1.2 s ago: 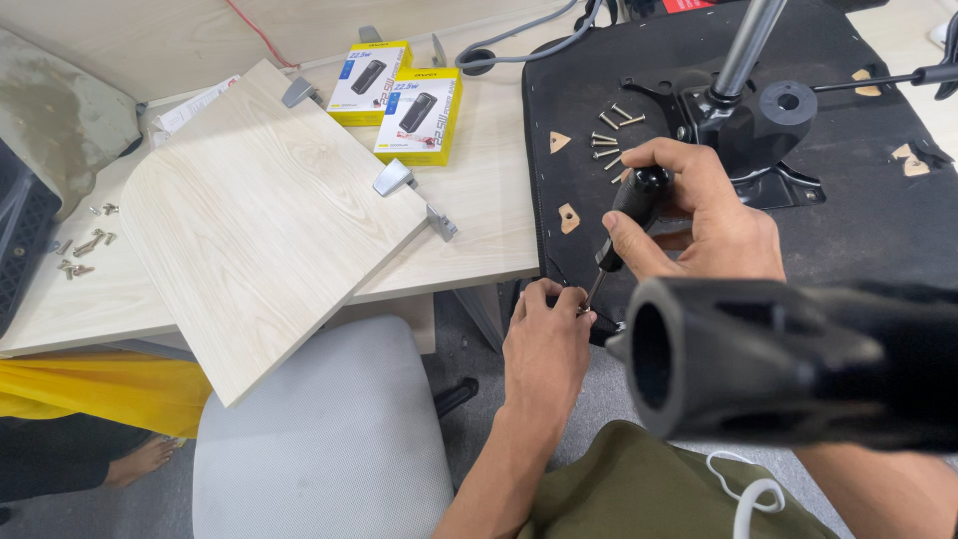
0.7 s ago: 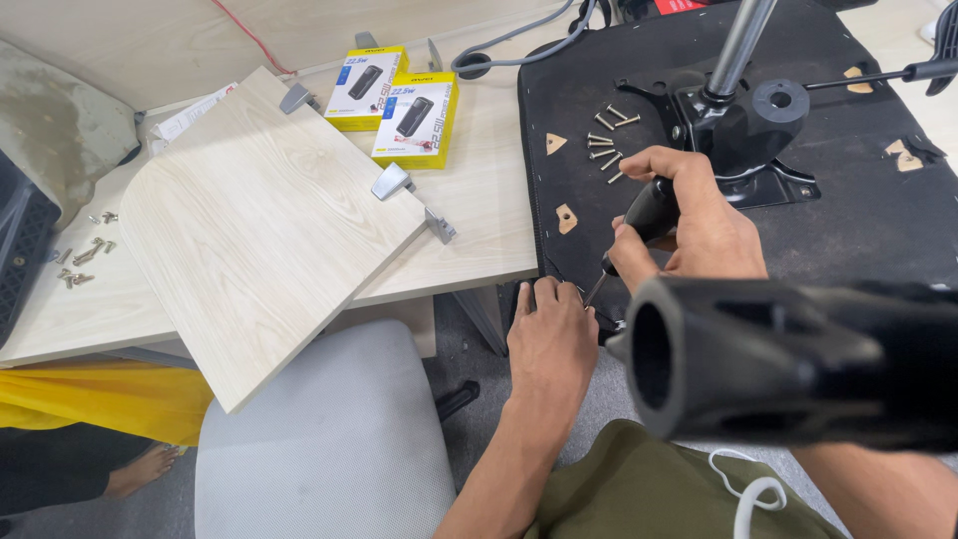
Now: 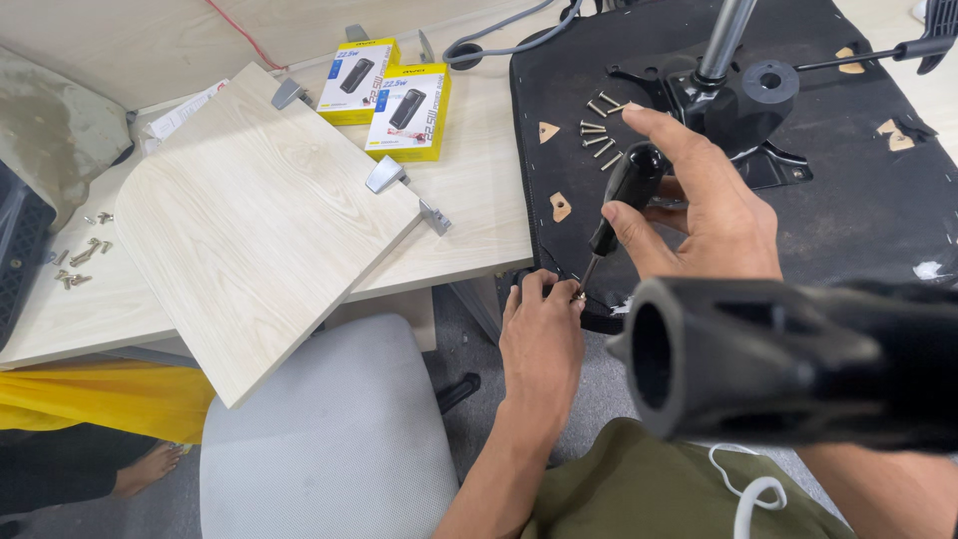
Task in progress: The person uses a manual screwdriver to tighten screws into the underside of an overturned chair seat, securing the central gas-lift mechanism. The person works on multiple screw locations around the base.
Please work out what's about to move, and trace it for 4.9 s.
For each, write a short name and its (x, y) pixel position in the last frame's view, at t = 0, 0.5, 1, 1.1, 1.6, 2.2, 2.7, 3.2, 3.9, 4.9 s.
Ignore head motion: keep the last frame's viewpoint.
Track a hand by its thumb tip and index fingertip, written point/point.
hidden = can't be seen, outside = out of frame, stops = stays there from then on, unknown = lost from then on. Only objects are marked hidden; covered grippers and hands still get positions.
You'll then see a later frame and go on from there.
black-handled screwdriver: (621, 202) (616, 200) (617, 202) (614, 203) (616, 210) (619, 212) (611, 205) (608, 209) (612, 216) (601, 220)
right hand: (607, 210)/(632, 112) (594, 220)/(640, 134) (595, 221)/(628, 136) (586, 220)/(620, 139) (608, 213)/(616, 138) (606, 213)/(643, 142) (603, 211)/(618, 131) (577, 227)/(619, 141) (582, 224)/(602, 146) (560, 225)/(578, 155)

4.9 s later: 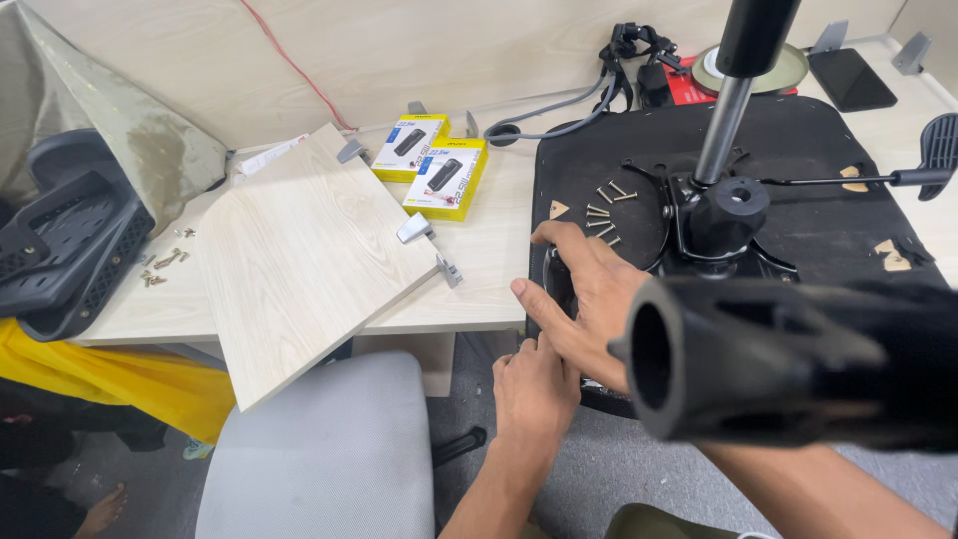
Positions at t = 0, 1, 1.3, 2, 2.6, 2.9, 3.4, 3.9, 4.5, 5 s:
right hand: (520, 287)/(547, 230) (526, 287)/(545, 224) (552, 285)/(565, 224) (540, 271)/(546, 206) (534, 277)/(558, 224) (531, 283)/(554, 218) (553, 271)/(578, 215) (543, 264)/(575, 212) (548, 274)/(574, 234) (521, 279)/(550, 243)

